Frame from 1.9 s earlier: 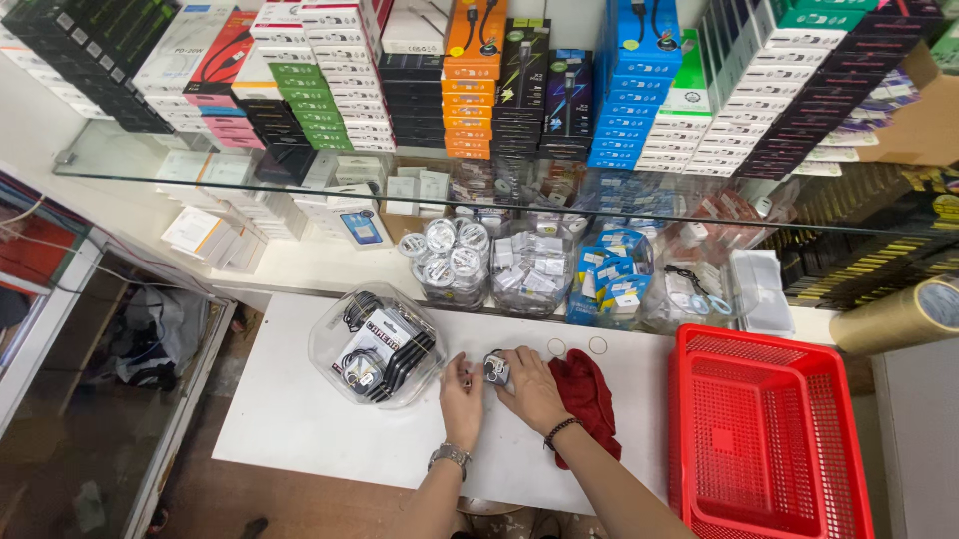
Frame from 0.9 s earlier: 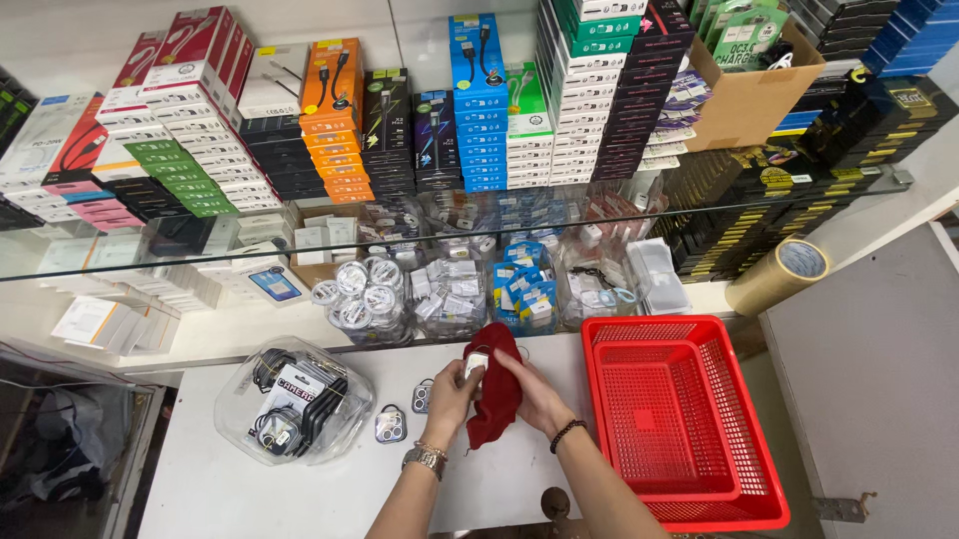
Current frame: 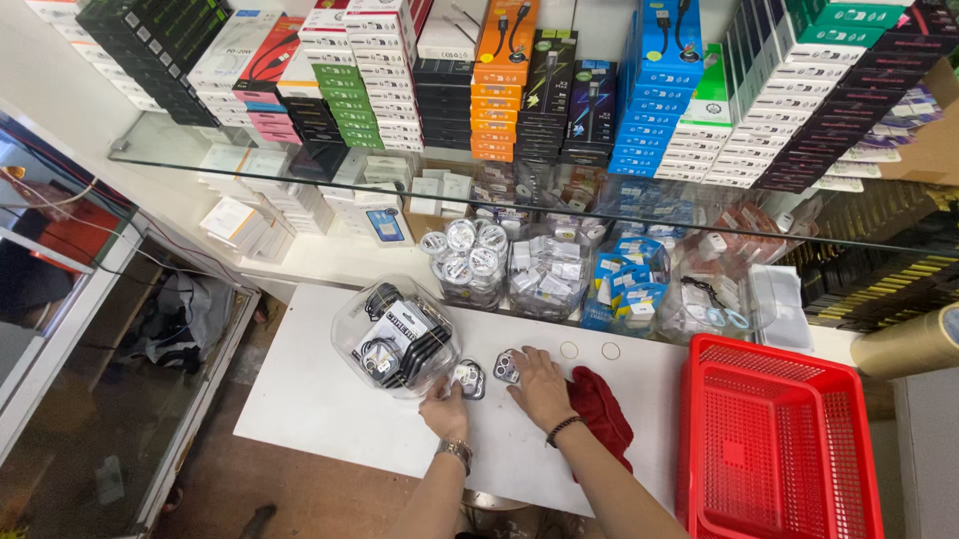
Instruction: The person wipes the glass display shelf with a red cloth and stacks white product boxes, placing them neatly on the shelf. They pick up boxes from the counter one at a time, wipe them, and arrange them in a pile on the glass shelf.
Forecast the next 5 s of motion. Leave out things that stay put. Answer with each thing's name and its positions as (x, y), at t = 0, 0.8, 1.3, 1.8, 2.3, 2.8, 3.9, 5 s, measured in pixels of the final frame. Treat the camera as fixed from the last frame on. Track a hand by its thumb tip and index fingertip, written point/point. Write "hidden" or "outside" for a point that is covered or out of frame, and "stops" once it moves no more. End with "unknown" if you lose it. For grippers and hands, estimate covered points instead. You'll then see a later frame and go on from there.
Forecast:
red cloth: (599, 413) (570, 400) (534, 373) (561, 422) (571, 416) stops
small lens protector case: (469, 377) (469, 377) (469, 377) (469, 377) (461, 375) (490, 359) (506, 365) (507, 333)
small lens protector case: (508, 365) (520, 360) (521, 345) (460, 372) (465, 374) (493, 360) (509, 366) (511, 331)
left hand: (457, 377)/(443, 375) (512, 354)/(519, 347) (513, 348)/(521, 343) (457, 372)/(455, 366) (458, 366)/(445, 362) (491, 373)/(475, 339) (508, 368)/(503, 356) (493, 334)/(513, 322)
right hand: (510, 390)/(513, 353) (559, 396)/(571, 365) (557, 333)/(538, 333) (548, 384)/(562, 354) (467, 370)/(485, 363) (500, 376)/(503, 347) (559, 354)/(570, 341) (554, 325)/(546, 327)

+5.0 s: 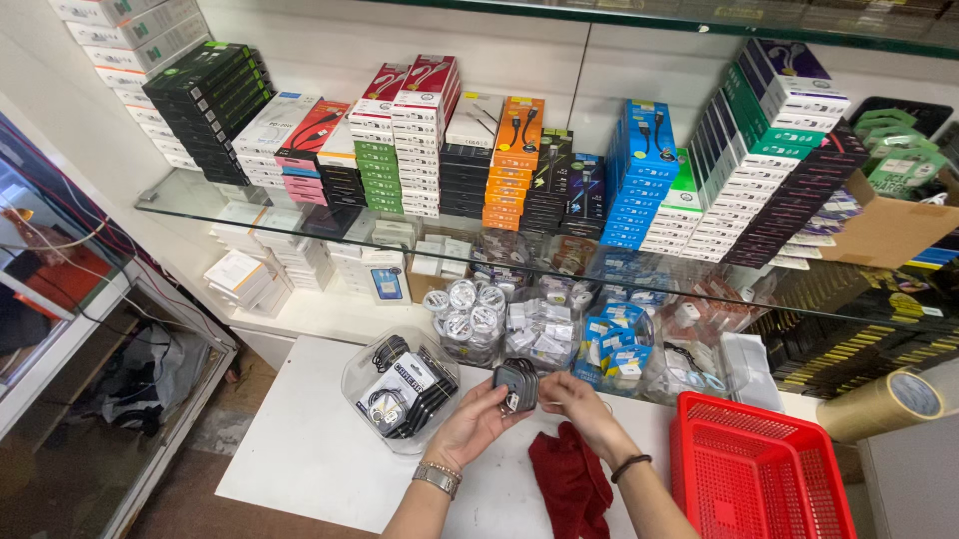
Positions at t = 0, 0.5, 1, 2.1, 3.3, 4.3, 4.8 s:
red cloth: (569, 481) (569, 481) (569, 481) (569, 481) (512, 465) hidden hidden
clear plastic tub of lens protectors: (400, 389) (400, 389) (400, 389) (434, 398) (622, 448) stops
small lens protector case: (515, 385) (492, 377) (466, 374) hidden hidden hidden hidden
small lens protector case: (515, 385) (493, 376) (469, 373) hidden hidden hidden hidden
rubber band: (548, 403) (497, 389) hidden hidden hidden hidden hidden
left hand: (501, 387)/(517, 376) (494, 379)/(481, 357) (427, 373)/(415, 347) (393, 407)/(388, 379) (508, 390)/(501, 374) (226, 315)/(242, 334) (232, 267)/(266, 276)
right hand: (555, 381)/(547, 383) (518, 389)/(511, 394) (472, 366)/(482, 350) (526, 391)/(539, 385) (514, 461)/(535, 420) (314, 300)/(323, 314) (274, 263)/(285, 282)

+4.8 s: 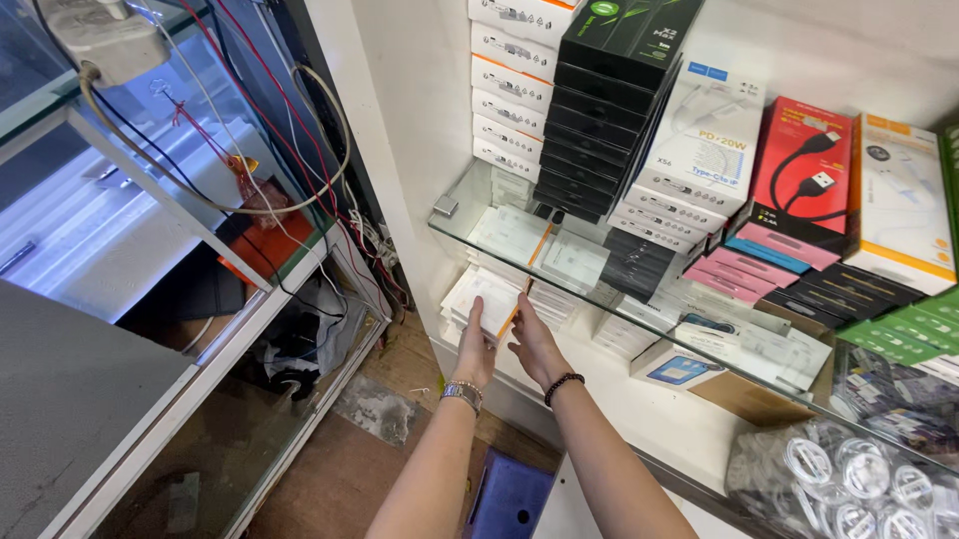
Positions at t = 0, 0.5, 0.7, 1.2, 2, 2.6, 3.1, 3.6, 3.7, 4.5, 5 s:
stack of white boxes with orange stripe: (485, 305) (486, 297) (485, 298) (461, 342) outside outside outside stops
left hand: (476, 291)/(494, 294) (475, 287)/(448, 311) (473, 289)/(455, 301) (434, 334)/(450, 339) outside outside (659, 449)/(628, 425) (530, 327)/(523, 318) (545, 321)/(546, 310) (556, 290)/(534, 290) (554, 267)/(528, 272)
right hand: (523, 293)/(512, 305) (527, 294)/(516, 309) (524, 297)/(507, 304) (509, 315)/(497, 325) outside outside (789, 512)/(752, 496) (612, 338)/(607, 320) (614, 314)/(620, 292) (642, 304)/(643, 306) (586, 256)/(573, 264)

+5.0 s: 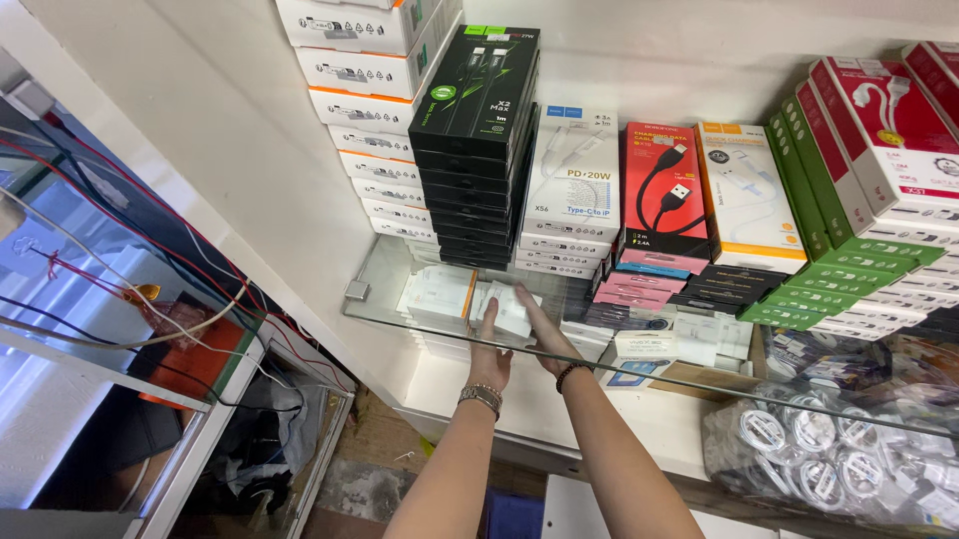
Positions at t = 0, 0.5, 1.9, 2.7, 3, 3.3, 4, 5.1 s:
stack of white cable boxes: (503, 311) (505, 316) (502, 406) outside outside outside outside outside
left hand: (494, 305)/(474, 312) (487, 306)/(496, 305) (473, 388)/(505, 377) outside outside outside outside/(936, 526) (502, 343)/(505, 365)
right hand: (519, 288)/(514, 294) (549, 287)/(539, 305) (532, 371)/(551, 361) outside outside outside outside (511, 328)/(531, 315)

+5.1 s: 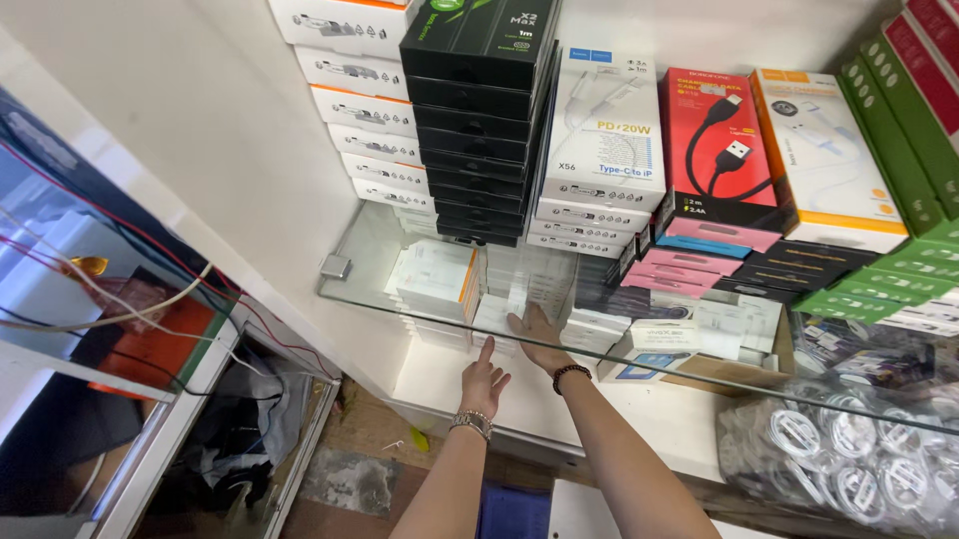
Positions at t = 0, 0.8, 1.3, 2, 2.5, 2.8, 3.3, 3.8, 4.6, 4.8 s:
stack of small white boxes: (499, 319) (497, 360) (579, 415) outside outside outside outside outside outside outside
left hand: (494, 325)/(496, 349) (488, 346)/(497, 351) (549, 398)/(558, 388) outside outside outside outside outside outside (869, 534)/(823, 481)
right hand: (504, 309)/(525, 296) (500, 343)/(521, 350) (605, 423)/(604, 388) outside outside outside outside outside outside outside

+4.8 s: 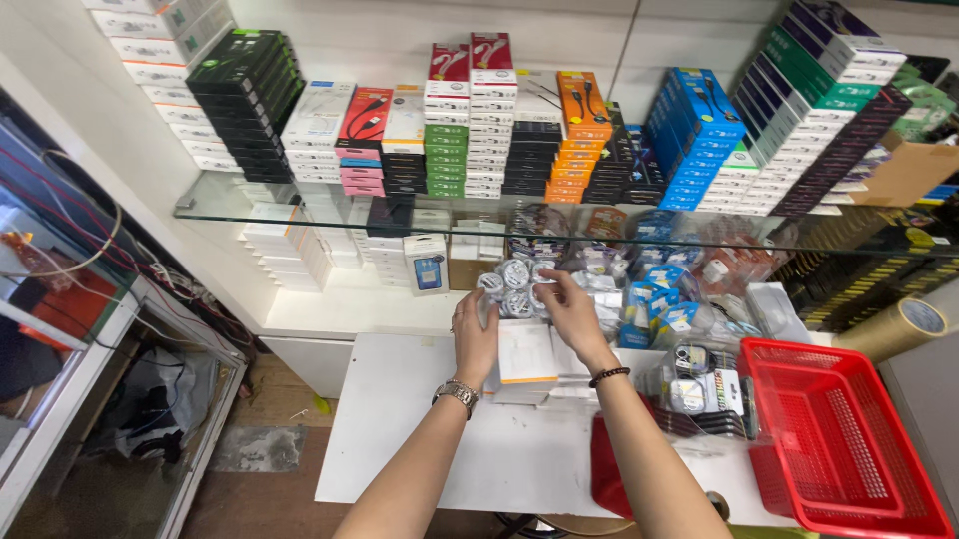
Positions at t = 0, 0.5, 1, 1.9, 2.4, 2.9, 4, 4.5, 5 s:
stack of white boxes with orange stripe: (271, 225) (271, 225) (271, 225) (278, 244) (306, 287) (447, 364) hidden hidden hidden
left hand: (496, 306)/(482, 290) (355, 305)/(353, 305) (273, 263)/(288, 284) (282, 264)/(292, 267) (311, 302)/(315, 303) (444, 355)/(452, 373) (298, 282)/(299, 303) (307, 255)/(304, 284) (307, 276)/(303, 278)
right hand: (541, 288)/(541, 271) (377, 297)/(379, 296) (327, 242)/(335, 262) (323, 228)/(337, 238) (343, 288)/(358, 286) (496, 316)/(505, 296) (341, 287)/(352, 290) (339, 257)/(346, 277) (334, 244)/(337, 258)

